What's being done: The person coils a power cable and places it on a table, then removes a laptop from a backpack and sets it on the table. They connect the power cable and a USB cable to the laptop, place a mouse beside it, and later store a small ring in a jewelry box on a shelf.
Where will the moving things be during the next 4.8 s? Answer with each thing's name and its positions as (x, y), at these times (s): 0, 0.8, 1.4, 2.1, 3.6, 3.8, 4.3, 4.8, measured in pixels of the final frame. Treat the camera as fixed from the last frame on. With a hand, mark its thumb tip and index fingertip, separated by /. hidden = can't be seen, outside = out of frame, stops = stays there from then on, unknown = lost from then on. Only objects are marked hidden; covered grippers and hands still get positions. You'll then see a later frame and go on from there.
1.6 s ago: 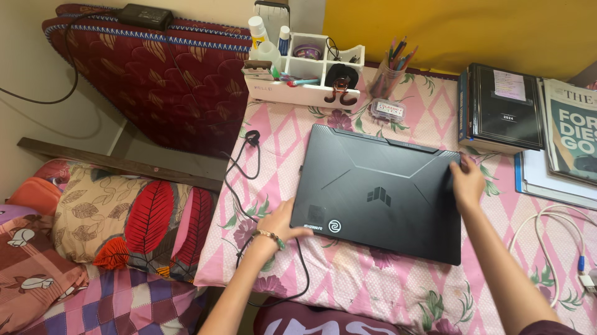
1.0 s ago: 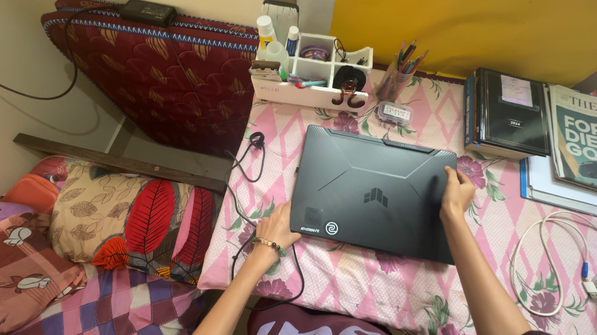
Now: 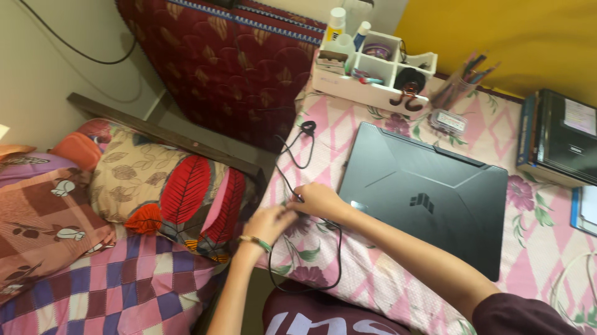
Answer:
black laptop: (422, 201) (422, 201) (422, 201) (422, 201) (418, 191) (420, 195) (418, 200) (479, 197)
black power cable: (295, 197) (174, 135) (273, 153) (293, 165) (299, 156) (293, 157) (299, 139) (348, 123)
left hand: (293, 216)/(287, 215) (97, 113)/(112, 115) (317, 112)/(311, 111) (347, 128)/(343, 140) (354, 127)/(347, 134) (333, 115)/(329, 126) (363, 98)/(362, 112) (478, 74)/(459, 87)
right hand: (289, 202)/(296, 197) (231, 153)/(228, 143) (319, 105)/(310, 105) (377, 125)/(380, 119) (363, 112)/(373, 120) (365, 113)/(372, 122) (367, 103)/(373, 114) (485, 60)/(471, 80)

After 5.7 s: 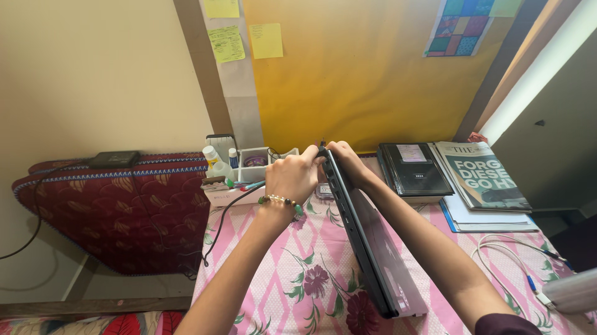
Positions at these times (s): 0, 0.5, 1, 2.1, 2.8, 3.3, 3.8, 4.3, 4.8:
black laptop: (373, 233) (372, 233) (371, 233) (351, 243) (335, 263) (333, 268) (331, 261) (334, 273) (331, 257)
black power cable: (227, 208) (227, 214) (227, 215) (219, 232) (208, 260) (233, 249) stops
left hand: (320, 157)/(313, 159) (319, 160)/(310, 164) (321, 163)/(310, 166) (294, 173)/(287, 189) (256, 229)/(258, 244) (248, 248)/(242, 244) (267, 257)/(256, 259) (269, 247)/(258, 259) (249, 238)/(258, 257)
right hand: (327, 146)/(326, 163) (326, 146)/(326, 162) (326, 146)/(322, 159) (298, 157)/(298, 172) (263, 212)/(274, 218) (275, 221)/(280, 224) (391, 254)/(403, 243) (403, 267)/(411, 274) (396, 245)/(401, 254)

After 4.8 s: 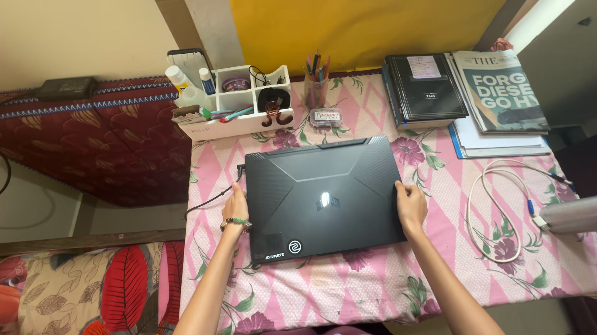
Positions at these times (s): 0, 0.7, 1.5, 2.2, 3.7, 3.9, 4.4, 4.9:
left hand: (234, 182)/(248, 200) (247, 182)/(244, 191) (273, 196)/(263, 172) (356, 306)/(388, 289) outside outside outside outside
right hand: (398, 182)/(402, 191) (398, 185)/(404, 184) (408, 226)/(413, 210) (419, 276)/(444, 263) outside outside outside outside

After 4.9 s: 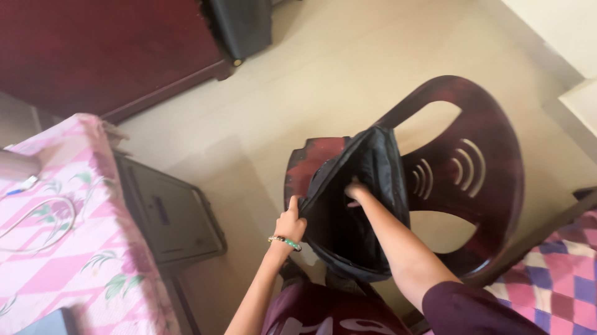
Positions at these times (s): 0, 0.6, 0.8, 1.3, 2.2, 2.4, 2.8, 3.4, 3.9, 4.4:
black backpack: (354, 205) (361, 206) (361, 203) (372, 223) (372, 223) (372, 223) hidden hidden hidden hidden
black wireless mouse: hidden hidden (362, 178) (344, 179) (167, 275) (130, 300) (93, 325) (36, 296) (93, 253) (102, 248)
left hand: (299, 220)/(297, 198) (306, 218)/(302, 198) (323, 210)/(314, 189) (343, 214)/(322, 175) (112, 311)/(115, 283) outside/(76, 316) outside (8, 322)/outside (58, 331)/(49, 334) (59, 330)/(49, 333)
right hand: (347, 187)/(355, 175) (347, 201)/(352, 189) (353, 188)/(361, 167) (371, 177)/(352, 165) (118, 319)/(97, 285) outside outside (21, 300)/(18, 309) (53, 264)/(53, 249) (80, 271)/(56, 248)

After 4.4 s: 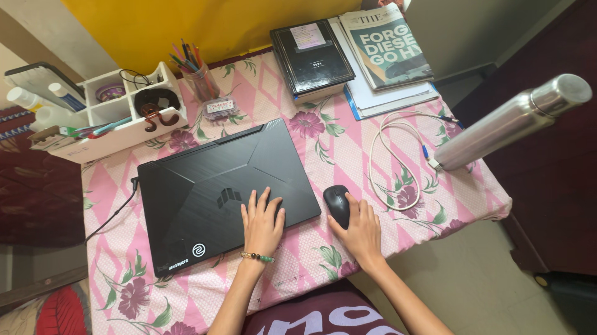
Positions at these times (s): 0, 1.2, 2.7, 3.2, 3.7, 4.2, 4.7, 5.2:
black laptop: (227, 195) (227, 195) (227, 195) (227, 195) (232, 201) (227, 199) (216, 185) (204, 183)
white USB cable: (399, 158) (369, 152) (383, 129) (349, 119) (352, 141) (350, 134) (353, 113) (377, 119)
left hand: (282, 212)/(279, 200) (303, 199)/(305, 184) (327, 156)/(329, 156) (319, 228)/(313, 191) (316, 224)/(325, 201) (321, 222)/(320, 216) (315, 212)/(299, 213) (295, 221)/(278, 221)
right hand: (328, 218)/(348, 194) (316, 177)/(311, 172) (350, 131)/(336, 131) (307, 133)/(303, 144) (287, 116)/(283, 127) (280, 102)/(281, 113) (279, 57)/(272, 76) (279, 143)/(307, 150)

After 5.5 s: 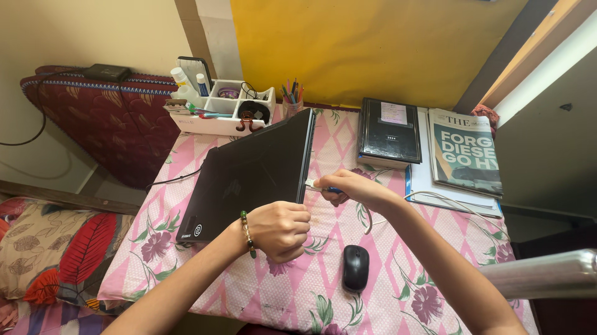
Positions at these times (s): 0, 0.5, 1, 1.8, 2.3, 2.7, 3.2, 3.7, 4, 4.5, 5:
black laptop: (248, 181) (243, 177) (237, 176) (232, 176) (230, 172) (229, 174) (230, 176) (242, 181) (253, 189) (262, 198) (260, 201)
white USB cable: (407, 197) (375, 215) (373, 219) (381, 215) (409, 209) (417, 210) (427, 212) (405, 213) (381, 234) (408, 226) (401, 223)
left hand: (300, 247)/(287, 240) (294, 242)/(280, 235) (291, 240)/(277, 234) (279, 243)/(266, 234) (277, 239)/(267, 231) (279, 241)/(266, 233) (282, 242)/(268, 235) (300, 245)/(286, 239) (320, 249)/(308, 243) (323, 266)/(318, 260) (322, 268)/(317, 261)
right hand: (317, 181)/(340, 192) (306, 171)/(332, 175) (303, 169)/(326, 185) (322, 166)/(327, 143) (311, 178)/(297, 159) (311, 178)/(296, 161) (309, 181)/(306, 173) (317, 181)/(311, 164) (342, 220)/(349, 228) (369, 228)/(375, 235) (375, 235)/(379, 245)

